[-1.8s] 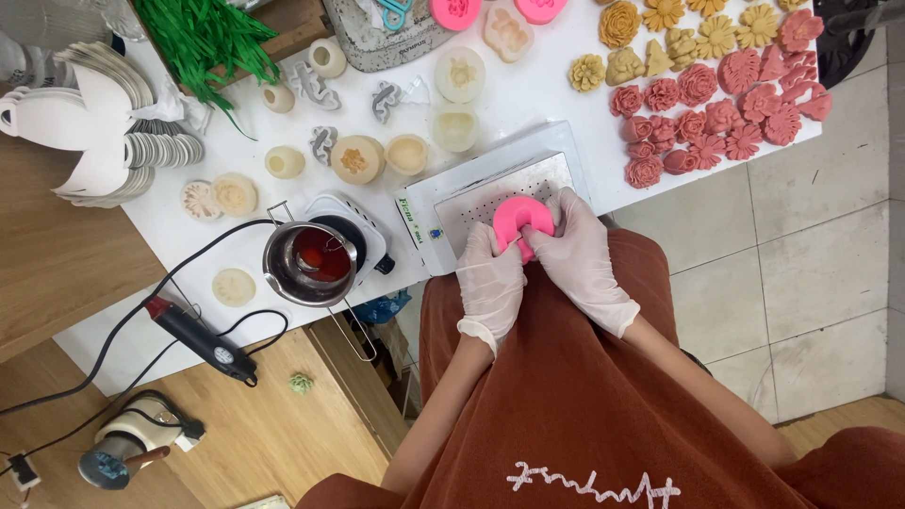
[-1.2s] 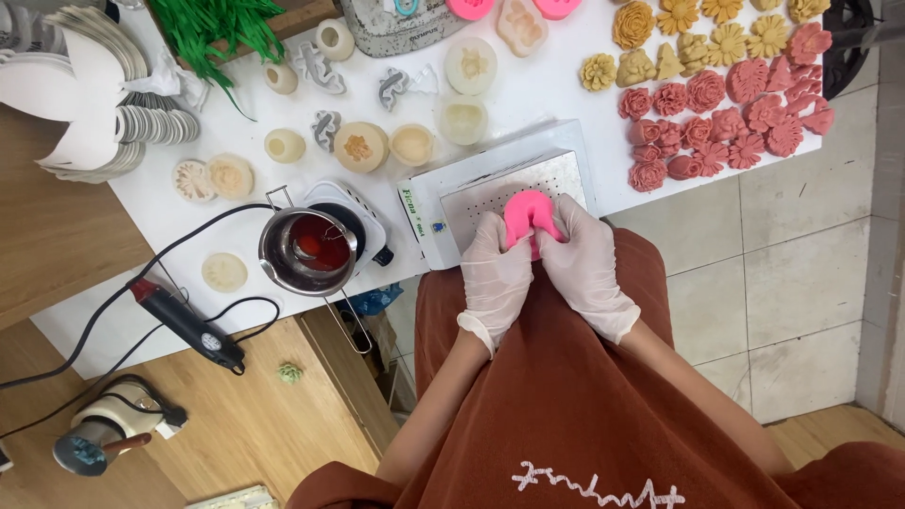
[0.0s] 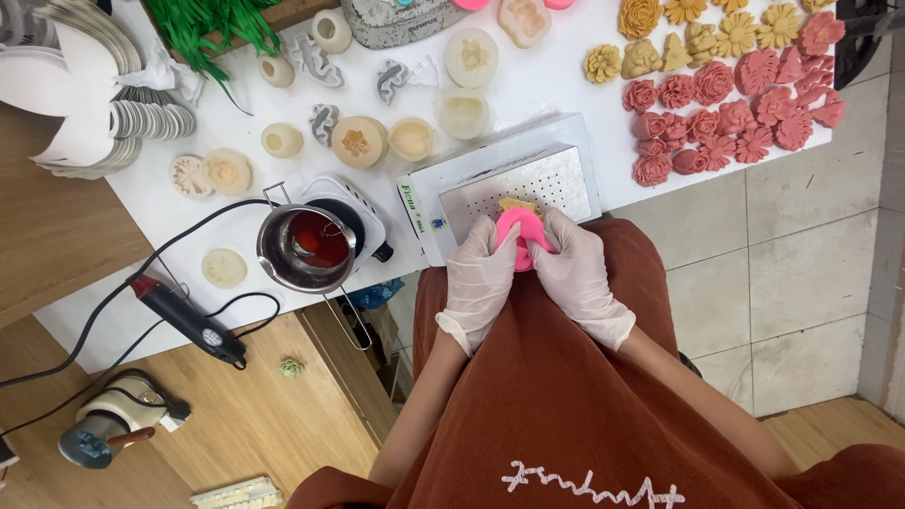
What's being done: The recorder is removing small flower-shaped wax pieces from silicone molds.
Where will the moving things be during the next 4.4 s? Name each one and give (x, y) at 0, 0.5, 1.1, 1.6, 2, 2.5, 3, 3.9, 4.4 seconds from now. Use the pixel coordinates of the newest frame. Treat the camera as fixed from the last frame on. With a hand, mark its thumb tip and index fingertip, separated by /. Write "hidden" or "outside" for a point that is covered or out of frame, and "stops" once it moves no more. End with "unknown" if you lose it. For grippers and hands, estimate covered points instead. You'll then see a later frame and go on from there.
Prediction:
round pink silicone mold: (520, 235) (530, 247) (558, 337) (576, 331) (515, 272) (546, 278) (532, 276) (502, 246) (472, 145)
yellow wax flower: (518, 206) (531, 184) stops
small yellow wax petal fragment: hidden hidden (577, 347) (537, 302) (509, 269) (534, 266) hidden hidden hidden
left hand: (517, 228)/(501, 252) (521, 248)/(512, 255) (505, 329)/(507, 296) (565, 324)/(546, 233) (474, 253)/(484, 214) (514, 244)/(505, 214) (506, 232)/(509, 237) (464, 215)/(470, 205) (460, 119)/(445, 108)
right hand: (530, 239)/(542, 239) (540, 256)/(546, 258) (596, 347)/(612, 336) (577, 338)/(594, 336) (565, 273)/(569, 251) (546, 281)/(561, 239) (541, 285)/(548, 249) (584, 199)/(584, 185) (553, 190)/(557, 183)

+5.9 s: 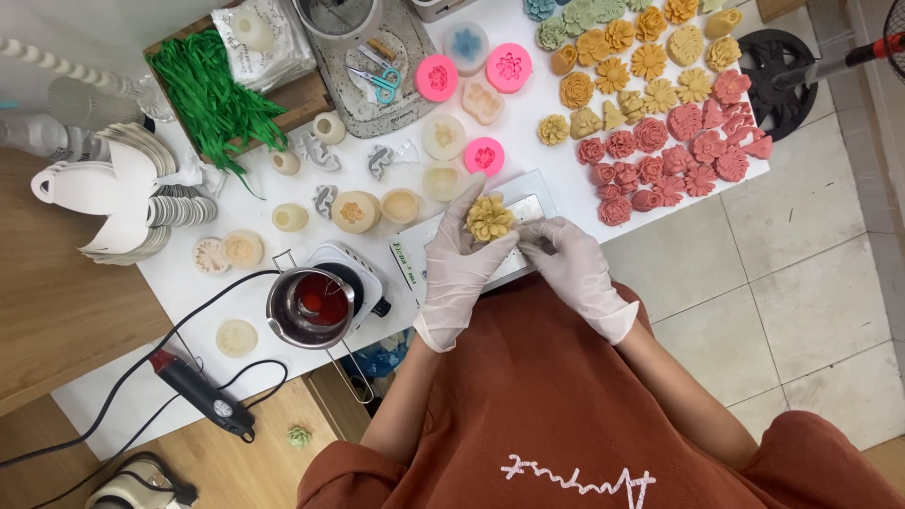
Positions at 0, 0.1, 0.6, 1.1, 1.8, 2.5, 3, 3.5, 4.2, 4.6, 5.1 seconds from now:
yellow wax flower: (489, 218) (499, 214) (518, 214) (524, 262) (546, 244) (554, 248) (561, 266) (550, 259) (562, 269) (562, 262) (556, 255)
small yellow wax petal fragment: hidden hidden (581, 216) (609, 243) (577, 226) hidden hidden hidden hidden hidden hidden
left hand: (513, 240)/(481, 181) (523, 243)/(486, 172) (539, 247)/(498, 168) (498, 275)/(520, 203) (511, 235)/(533, 195) (522, 250)/(538, 215) (533, 264)/(555, 226) (562, 283)/(548, 214) (562, 277)/(560, 224) (552, 266)/(556, 221) (536, 239)/(553, 208)
right hand: (522, 246)/(521, 233) (538, 235)/(531, 221) (599, 213)/(585, 198) (624, 242)/(624, 214) (602, 226)/(609, 199) (595, 238)/(596, 211) (595, 253)/(617, 226) (587, 247)/(605, 219) (594, 261)/(606, 234) (592, 250)/(604, 222) (604, 236)/(594, 211)

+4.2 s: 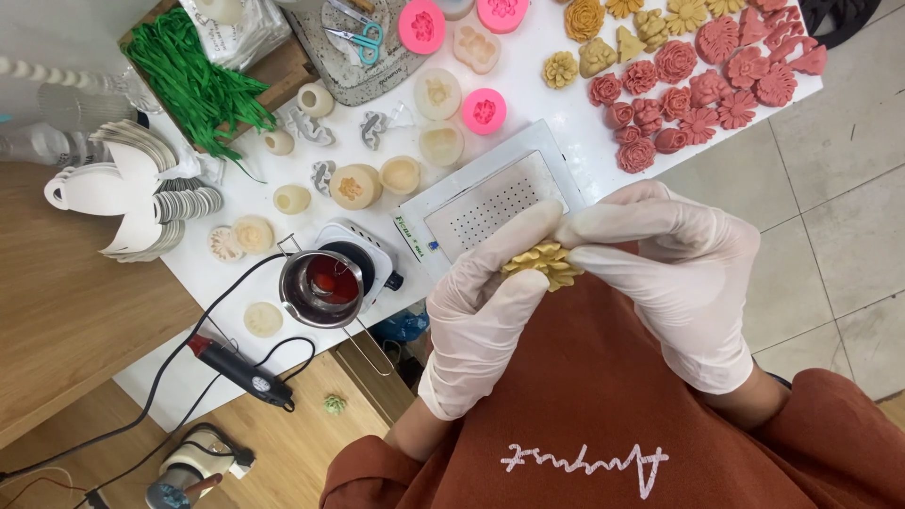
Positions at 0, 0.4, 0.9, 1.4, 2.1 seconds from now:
yellow wax flower: (543, 264) (544, 255) (537, 247) (530, 235) (569, 233)
left hand: (541, 276)/(538, 216) (531, 263)/(534, 211) (511, 235)/(532, 195) (487, 220)/(513, 186) (532, 234)/(537, 183)
right hand: (576, 255)/(587, 225) (575, 241)/(586, 209) (587, 226)/(575, 199) (567, 251)/(565, 198) (608, 262)/(609, 208)

